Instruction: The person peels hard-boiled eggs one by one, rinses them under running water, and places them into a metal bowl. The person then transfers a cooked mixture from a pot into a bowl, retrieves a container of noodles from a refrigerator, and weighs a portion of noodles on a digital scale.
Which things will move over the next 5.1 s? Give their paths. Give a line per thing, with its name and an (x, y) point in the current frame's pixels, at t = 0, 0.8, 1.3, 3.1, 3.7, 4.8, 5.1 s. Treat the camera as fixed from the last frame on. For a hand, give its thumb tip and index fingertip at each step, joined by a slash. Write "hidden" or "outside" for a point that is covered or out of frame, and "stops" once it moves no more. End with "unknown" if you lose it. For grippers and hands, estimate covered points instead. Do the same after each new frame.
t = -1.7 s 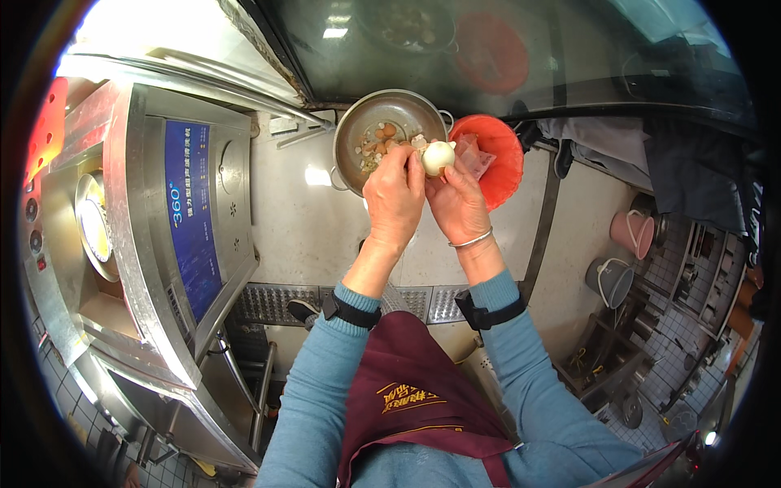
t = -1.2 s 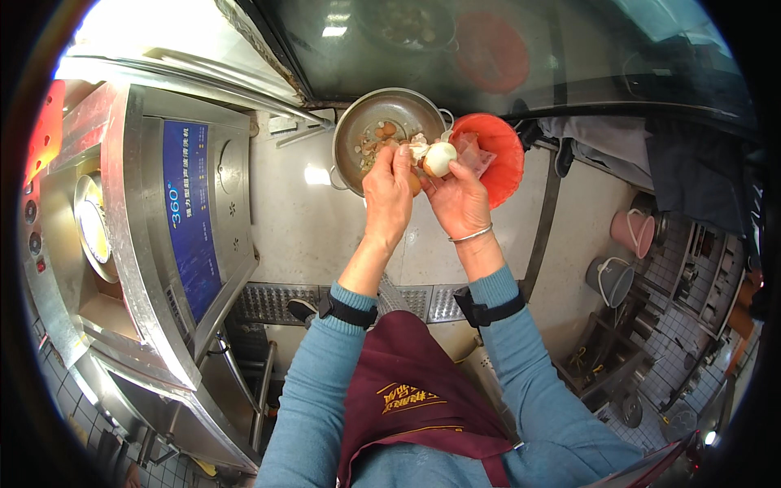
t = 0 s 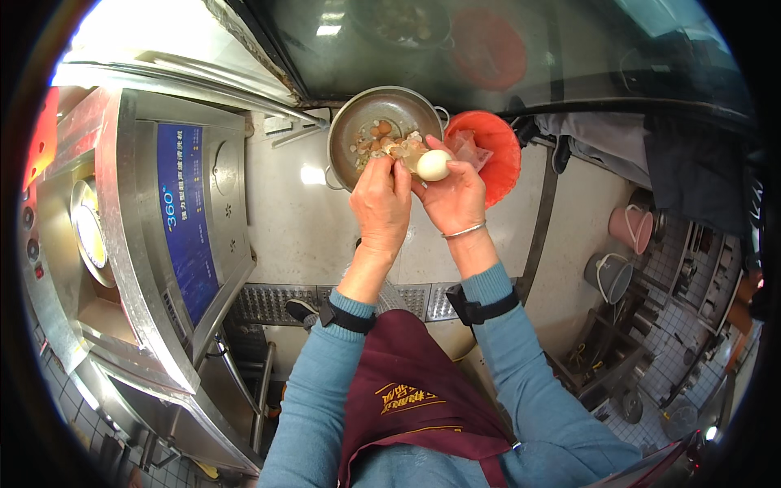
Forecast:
hard-boiled egg: (433, 165) (411, 203) (270, 312) hidden (261, 487) hidden hidden
hard-boiled egg: hidden hidden hidden hidden (239, 458) (288, 380) (371, 232)
hard-boiled egg: hidden hidden (199, 395) (199, 395) hidden hidden (401, 243)
left hand: (400, 164)/(395, 168) (344, 200)/(354, 207) (269, 338)/(274, 339) (240, 457)/(234, 449) (232, 457)/(229, 449) (297, 380)/(256, 361) (388, 235)/(374, 199)
right hand: (455, 152)/(431, 138) (407, 181)/(400, 189) (239, 283)/(244, 274) (255, 487)/(252, 487) (203, 389)/(195, 392) (301, 336)/(282, 320) (416, 211)/(395, 191)

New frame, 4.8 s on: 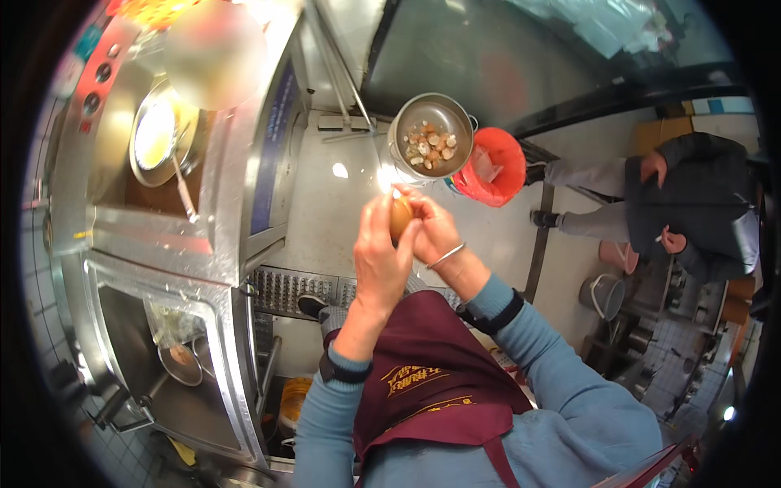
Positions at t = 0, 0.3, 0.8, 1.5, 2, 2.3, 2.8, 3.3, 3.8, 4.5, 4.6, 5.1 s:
hard-boiled egg: (398, 217) (455, 144) (475, 129) (475, 129) hidden hidden hidden hidden hidden hidden hidden (469, 150)
hard-boiled egg: hidden (469, 159) (484, 149) (491, 139) (485, 139) (485, 137) (486, 135) stops
left hand: (403, 222)/(380, 189) (464, 149)/(460, 122) (481, 141)/(485, 119) (479, 138)/(478, 117) (481, 140)/(489, 118) (480, 146)/(488, 125) (476, 146)/(480, 126) (480, 139)/(473, 131) (477, 137)/(474, 136) (474, 134)/(471, 132) (470, 133)/(467, 133) (467, 129)/(468, 126)
right hand: (406, 196)/(388, 187) (474, 149)/(459, 138) (487, 145)/(476, 138) (493, 136)/(480, 131) (486, 142)/(476, 134) (483, 141)/(473, 134) (482, 139)/(470, 139) (473, 144)/(476, 128) (478, 148)/(475, 134) (482, 139)/(476, 131) (484, 140)/(477, 130) (490, 135)/(482, 127)

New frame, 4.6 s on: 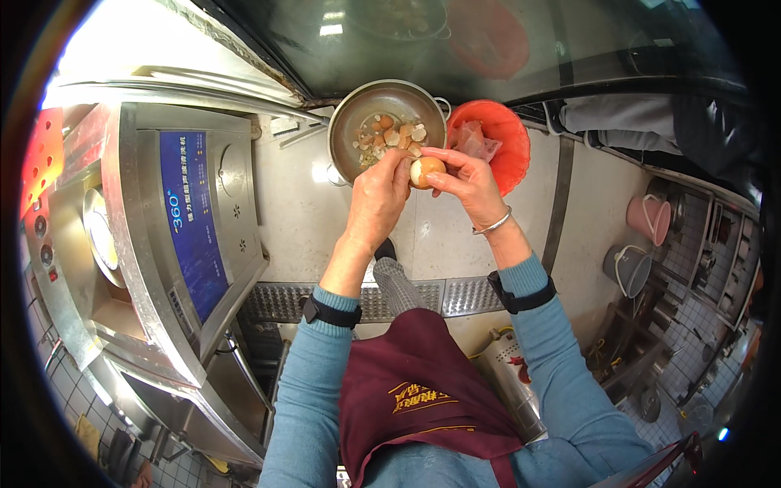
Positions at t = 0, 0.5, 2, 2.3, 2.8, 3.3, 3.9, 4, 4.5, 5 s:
hard-boiled egg: hidden (410, 192) (398, 201) (396, 199) hidden hidden (225, 378) (218, 388) hidden hidden
hard-boiled egg: (427, 172) (429, 166) (404, 159) (409, 167) (437, 159) (184, 395) (232, 371) (231, 370) (224, 386) (210, 416)
left hand: (409, 164)/(408, 161) (404, 158)/(408, 149) (404, 168)/(394, 144) (396, 165)/(396, 157) (387, 203)/(381, 187) (223, 418)/(227, 420) (222, 376)/(226, 376) (211, 383)/(217, 381) (219, 410)/(219, 403) (223, 425)/(223, 424)
right hand: (429, 177)/(423, 153) (441, 163)/(432, 145) (419, 162)/(416, 140) (408, 170)/(406, 144) (454, 149)/(424, 147) (165, 395)/(174, 390) (229, 380)/(230, 374) (223, 377)/(227, 371) (214, 389)/(218, 385) (197, 418)/(203, 415)

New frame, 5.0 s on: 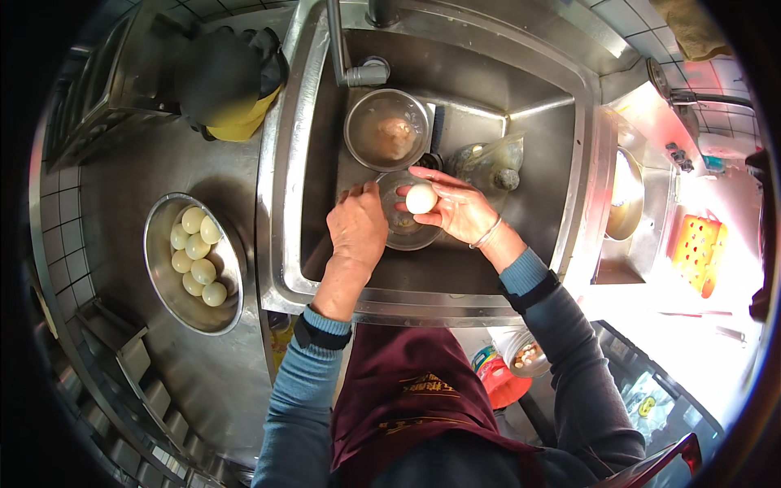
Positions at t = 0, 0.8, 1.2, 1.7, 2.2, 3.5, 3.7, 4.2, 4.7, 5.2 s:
hard-boiled egg: hidden hidden (394, 208) (436, 223) (478, 240) (561, 296) (570, 302) (564, 331) (578, 379) (562, 392)
hard-boiled egg: (421, 199) (289, 253) (226, 281) hidden hidden hidden hidden hidden hidden hidden
left hand: (373, 196)/(373, 196) (377, 233)/(372, 218) (388, 209)/(395, 193) (331, 164)/(340, 151) (479, 253)/(494, 232) (559, 306)/(580, 299) (560, 310)/(579, 305) (556, 333)/(572, 308) (573, 384)/(586, 374) (562, 393)/(568, 388)
right hand: (438, 180)/(412, 170) (230, 295)/(217, 289) (432, 228)/(428, 217) (420, 264)/(413, 251) (515, 270)/(521, 256) (569, 329)/(570, 319) (568, 322)/(568, 312) (573, 339)/(572, 324) (577, 387)/(581, 377) (561, 396)/(562, 388)

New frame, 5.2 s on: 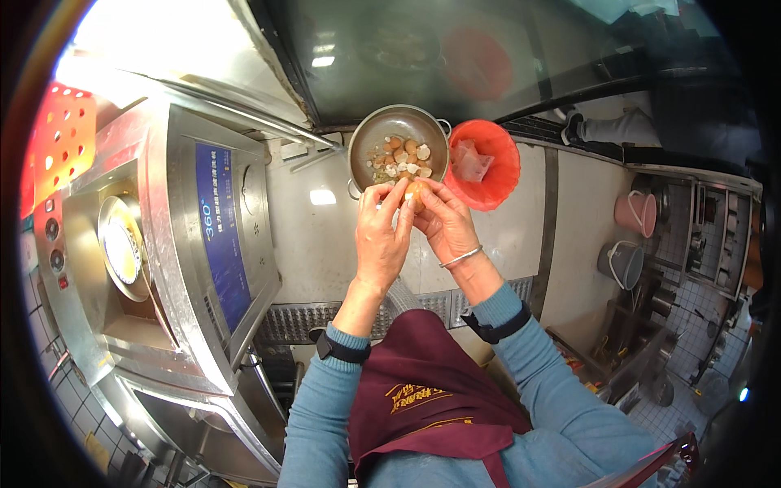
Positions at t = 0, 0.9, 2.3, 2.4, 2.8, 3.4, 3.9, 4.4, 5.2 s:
hard-boiled egg: (415, 194) (426, 174) (432, 170) (429, 173) (422, 168) (385, 176) (347, 196) (225, 433) (226, 432)
left hand: (411, 203)/(403, 182) (407, 165)/(416, 164) (440, 177)/(433, 150) (440, 178)/(433, 152) (422, 167)/(419, 153) (367, 167)/(389, 164) (296, 279)/(276, 253) (265, 471)/(256, 467) (278, 476)/(272, 472)
right hand: (429, 189)/(417, 177) (447, 165)/(433, 156) (444, 156)/(436, 152) (442, 157)/(436, 152) (443, 155)/(437, 151) (422, 165)/(427, 148) (324, 194)/(308, 182) (227, 443)/(223, 440) (220, 441)/(225, 438)

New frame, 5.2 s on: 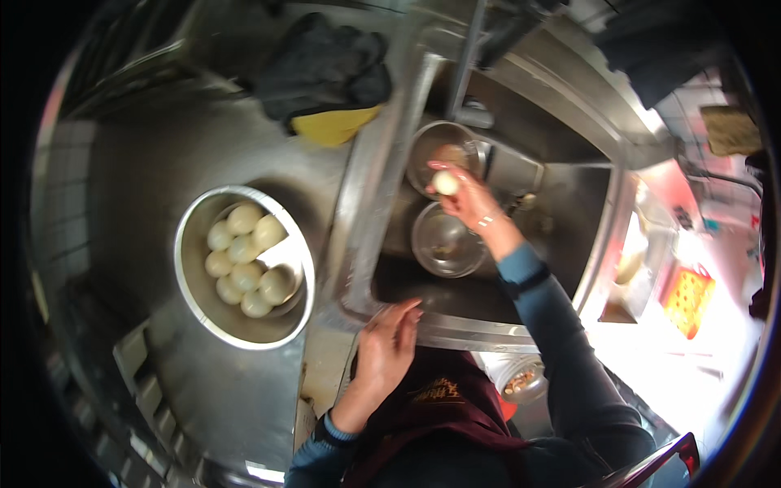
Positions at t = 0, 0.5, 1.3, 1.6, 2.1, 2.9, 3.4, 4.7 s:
hard-boiled egg: (445, 183) (266, 230) (283, 257) stops
small steel bowl with pink meat: (444, 154) (444, 154) (444, 154) (444, 154) (444, 154) (444, 154) (444, 154) (449, 181)
left hand: (413, 315)/(418, 301) (396, 308)/(411, 298) (279, 297)/(270, 284) (280, 294)/(273, 281) (268, 291)/(268, 279) (299, 325)/(301, 316) (476, 306)/(499, 280) (413, 199)/(408, 194)
right hand: (450, 167)/(431, 162) (269, 283)/(255, 264) (383, 256)/(372, 249) (378, 262)/(367, 255) (365, 292)/(356, 283) (470, 322)/(463, 311) (479, 422)/(480, 412) (480, 414)/(481, 402)

